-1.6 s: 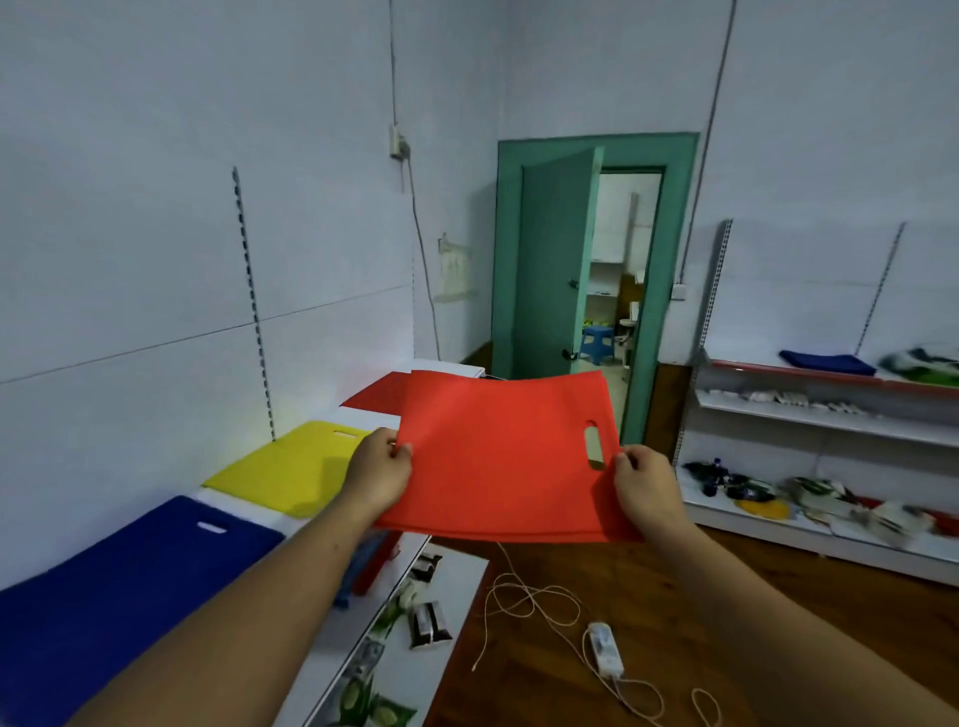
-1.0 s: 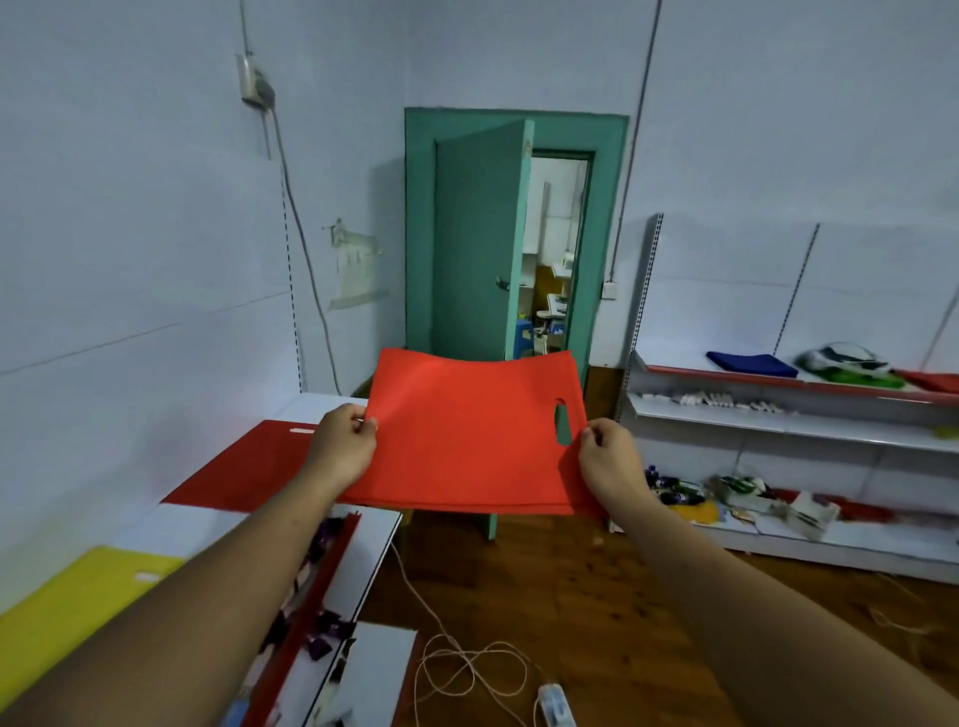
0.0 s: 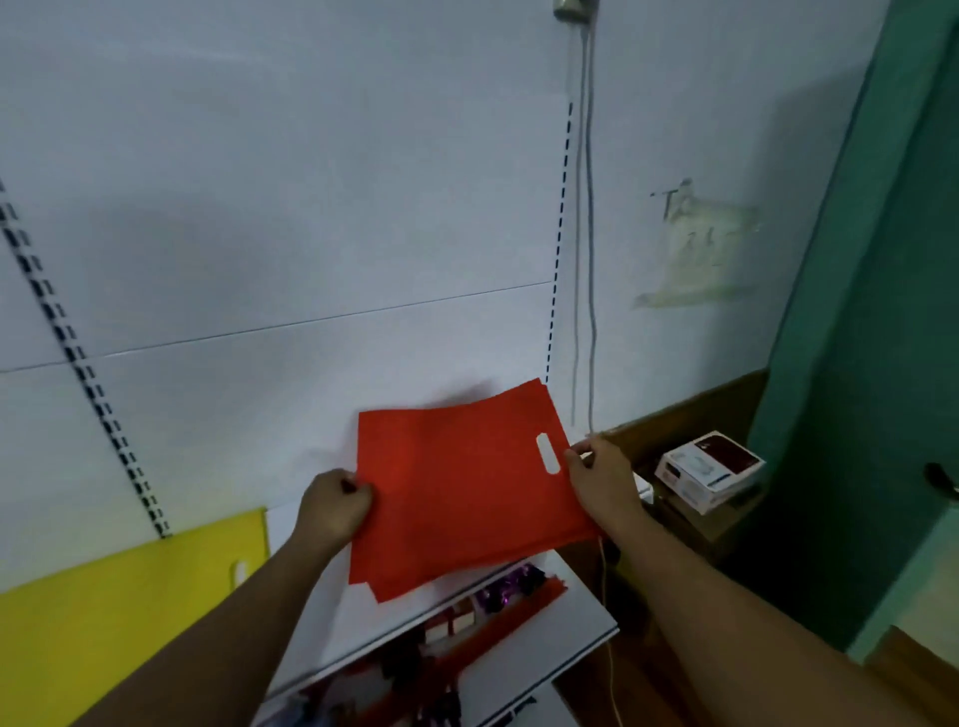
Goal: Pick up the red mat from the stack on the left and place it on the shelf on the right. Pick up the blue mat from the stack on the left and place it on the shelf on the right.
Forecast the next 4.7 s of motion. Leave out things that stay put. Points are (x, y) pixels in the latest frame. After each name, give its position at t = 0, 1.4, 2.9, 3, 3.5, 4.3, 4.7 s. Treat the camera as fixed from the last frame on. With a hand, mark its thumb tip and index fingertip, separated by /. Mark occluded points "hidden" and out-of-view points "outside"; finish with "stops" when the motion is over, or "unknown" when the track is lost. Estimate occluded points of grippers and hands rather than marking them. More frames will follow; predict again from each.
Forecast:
red mat: (465, 480) (435, 496) stops
left hand: (366, 492)/(368, 507) (364, 429)/(350, 425) unknown
right hand: (572, 449)/(569, 452) (513, 422)/(522, 412) unknown

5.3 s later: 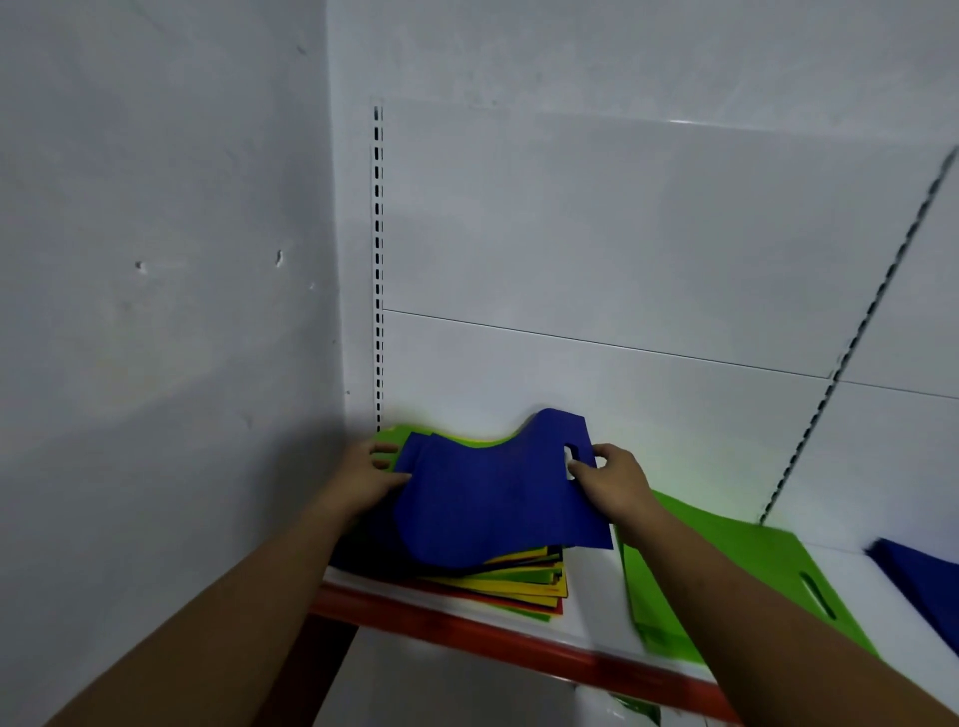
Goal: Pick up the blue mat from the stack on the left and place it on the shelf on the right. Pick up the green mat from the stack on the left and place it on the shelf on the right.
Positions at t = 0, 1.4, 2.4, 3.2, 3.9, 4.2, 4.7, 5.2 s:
blue mat: (494, 498) (731, 473) outside outside (952, 649) outside (942, 589) (942, 589)
left hand: (407, 487)/(398, 457) (630, 414)/(633, 432) outside (950, 620)/outside (945, 620)/(932, 619) outside/(937, 561) outside outside
right hand: (572, 457)/(576, 451) (958, 516)/(926, 547) outside outside outside outside outside (739, 619)/(722, 623)

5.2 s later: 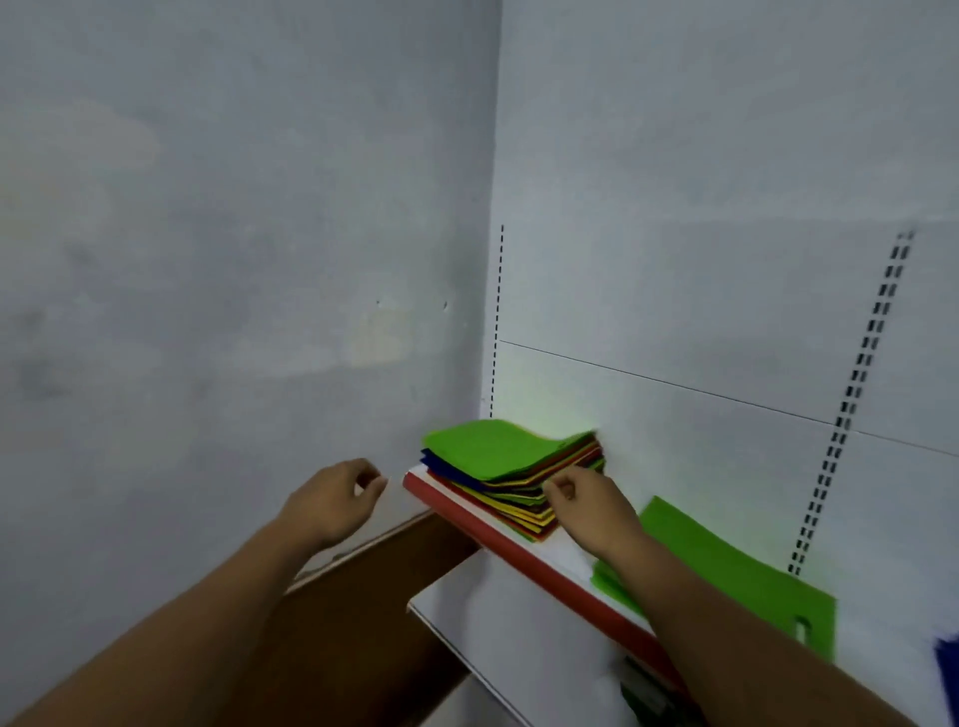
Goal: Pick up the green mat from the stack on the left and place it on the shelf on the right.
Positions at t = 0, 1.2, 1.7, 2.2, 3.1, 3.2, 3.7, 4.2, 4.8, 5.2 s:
green mat: (499, 447) (490, 449) (504, 455) (508, 456) (566, 423) (603, 431) (692, 564) (691, 592) (720, 591) (720, 591)
left hand: (385, 478)/(382, 483) (448, 431)/(446, 427) (457, 442)/(461, 434) (469, 432)/(464, 426) (519, 394)/(520, 399) (545, 403)/(547, 406) (616, 514)/(616, 521) (617, 538)/(621, 540) (658, 462)/(653, 460) (545, 392)/(541, 398)
right hand: (543, 483)/(548, 496) (532, 440)/(541, 433) (544, 446)/(577, 450) (556, 443)/(555, 452) (641, 430)/(636, 441) (691, 452)/(683, 463) (811, 612)/(805, 620) (809, 642)/(811, 646) (789, 526)/(822, 538) (652, 427)/(665, 437)

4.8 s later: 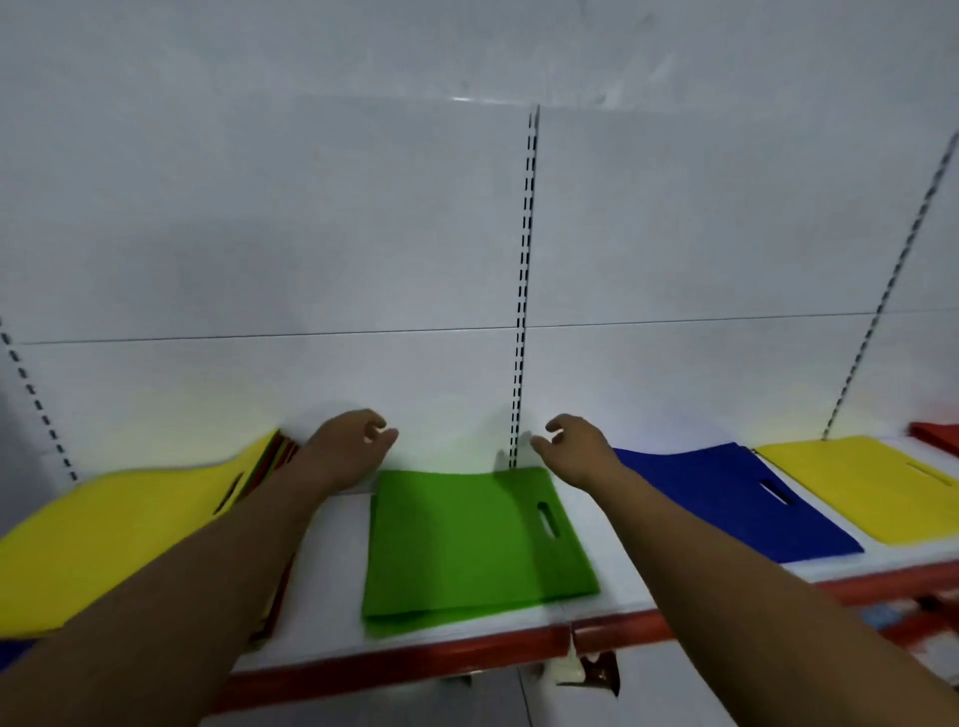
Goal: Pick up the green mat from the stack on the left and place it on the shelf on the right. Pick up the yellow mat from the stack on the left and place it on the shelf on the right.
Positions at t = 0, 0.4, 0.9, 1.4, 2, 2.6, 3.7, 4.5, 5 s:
yellow mat: (120, 532) (120, 532) (159, 535) (187, 527) (181, 526) (143, 491) outside outside outside
left hand: (394, 432)/(383, 429) (185, 407)/(182, 419) outside (22, 564)/(32, 548) (36, 536)/(22, 526) outside/(6, 511) (806, 466)/(793, 454) outside outside
right hand: (532, 436)/(549, 430) (379, 395)/(395, 399) (203, 497)/(244, 477) (227, 497)/(259, 498) (240, 489)/(256, 508) (239, 459)/(244, 462) outside outside outside

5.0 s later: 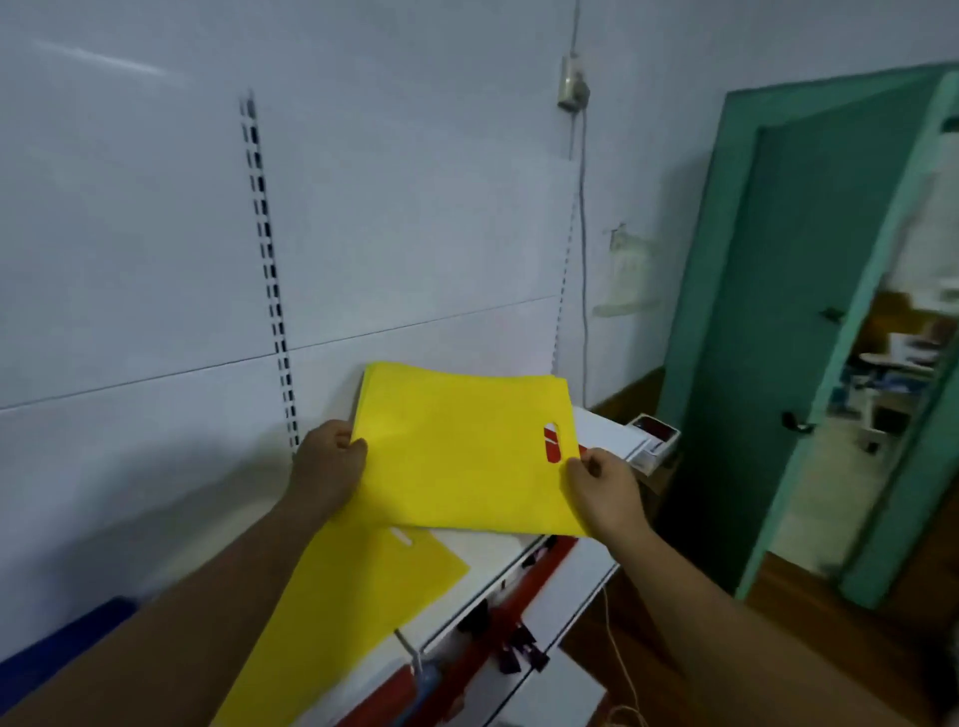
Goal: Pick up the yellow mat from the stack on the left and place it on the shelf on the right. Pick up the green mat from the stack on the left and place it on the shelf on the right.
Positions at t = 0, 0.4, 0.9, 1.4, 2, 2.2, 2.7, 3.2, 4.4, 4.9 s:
yellow mat: (462, 450) (337, 525) (311, 592) (315, 590) (319, 562) stops
left hand: (359, 443)/(361, 439) (236, 563)/(239, 570) (194, 675)/(204, 664) (208, 617)/(168, 626) outside unknown
right hand: (573, 462)/(570, 480) (448, 493)/(456, 507) (414, 533)/(403, 519) (413, 521)/(415, 500) (127, 527)/(133, 533) outside unknown

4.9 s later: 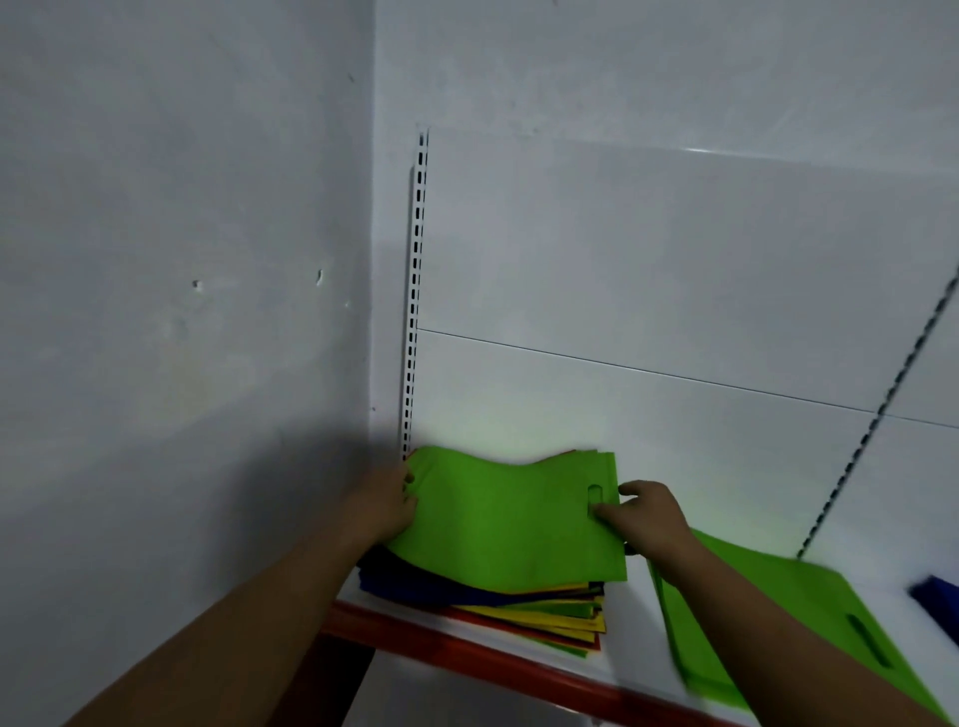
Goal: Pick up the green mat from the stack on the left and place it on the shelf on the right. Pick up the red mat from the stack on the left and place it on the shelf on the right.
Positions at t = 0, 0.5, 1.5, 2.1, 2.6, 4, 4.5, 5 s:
green mat: (506, 522) (518, 523) (513, 473) (672, 455) (790, 601) (798, 628) stops
left hand: (414, 498)/(409, 478) (432, 511)/(427, 484) (412, 458)/(415, 458) (557, 422)/(555, 428) (683, 562)/(681, 568) (705, 443)/(692, 451) (409, 460)/(407, 465) (422, 514)/(409, 507)
right hand: (595, 509)/(610, 497) (599, 504)/(598, 512) (606, 468)/(617, 500) (828, 476)/(835, 525) (931, 630)/(923, 642) (865, 493)/(867, 506) (599, 481)/(614, 494) (577, 511)/(599, 489)

